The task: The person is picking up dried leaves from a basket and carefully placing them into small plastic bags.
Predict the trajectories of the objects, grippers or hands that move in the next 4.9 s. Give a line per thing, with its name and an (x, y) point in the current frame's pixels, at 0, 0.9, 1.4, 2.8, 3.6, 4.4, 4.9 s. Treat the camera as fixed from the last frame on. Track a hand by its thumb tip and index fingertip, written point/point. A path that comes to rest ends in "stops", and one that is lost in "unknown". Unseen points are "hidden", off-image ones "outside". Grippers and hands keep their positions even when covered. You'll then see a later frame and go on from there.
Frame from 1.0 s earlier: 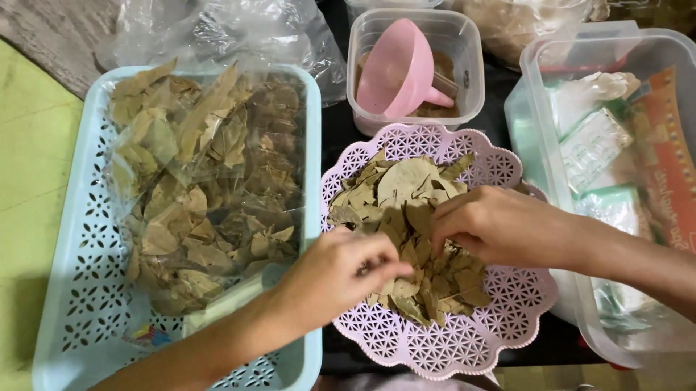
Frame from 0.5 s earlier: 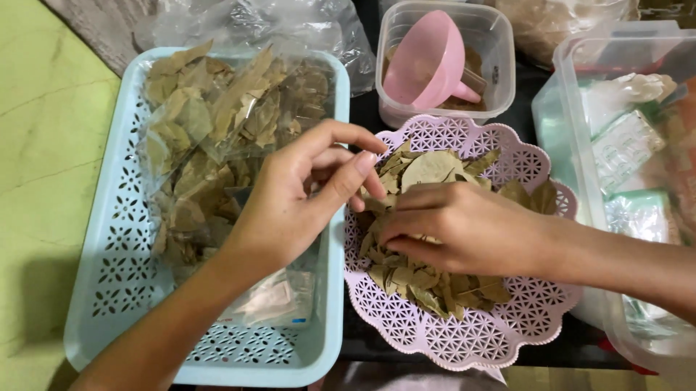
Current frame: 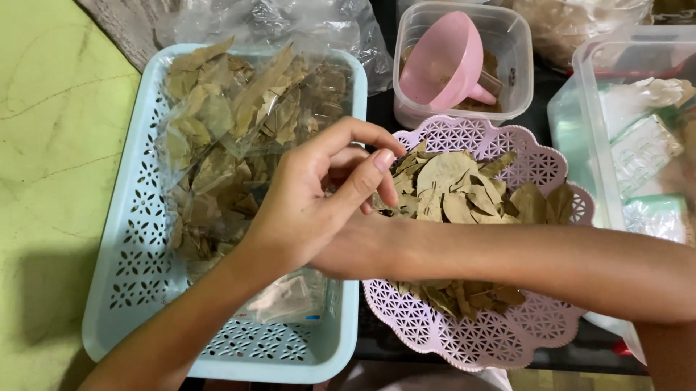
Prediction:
small clear plastic bag: (283, 295) (312, 292) (324, 257) (424, 207) (464, 222) (463, 271) (456, 271)
left hand: (390, 164)/(403, 156) (384, 157)/(395, 160) (383, 155)/(397, 153) (399, 184)/(404, 166) (422, 230)/(426, 208) (430, 269)/(438, 236) (423, 271)/(432, 243)
right hand: (309, 244)/(302, 251) (321, 250)/(306, 245) (335, 234)/(339, 240) (422, 212)/(405, 213) (469, 222)/(463, 214) (461, 255)/(450, 249) (458, 256)/(448, 248)

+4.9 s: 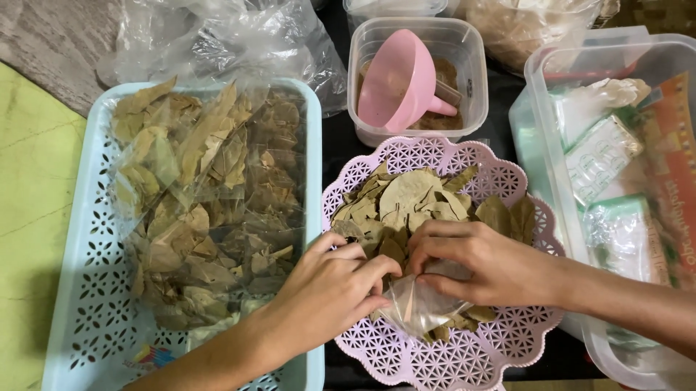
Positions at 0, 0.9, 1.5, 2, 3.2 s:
small clear plastic bag: (422, 300) (424, 291) (417, 296) (408, 303) (409, 303)
left hand: (390, 302)/(397, 272) (410, 334)/(401, 278) (412, 317)/(402, 236) (394, 276)/(394, 269) (396, 279)/(396, 271)
right hand: (422, 285)/(412, 277) (424, 253)/(417, 248) (423, 253)/(427, 260) (419, 273)/(410, 257) (419, 272)/(417, 272)

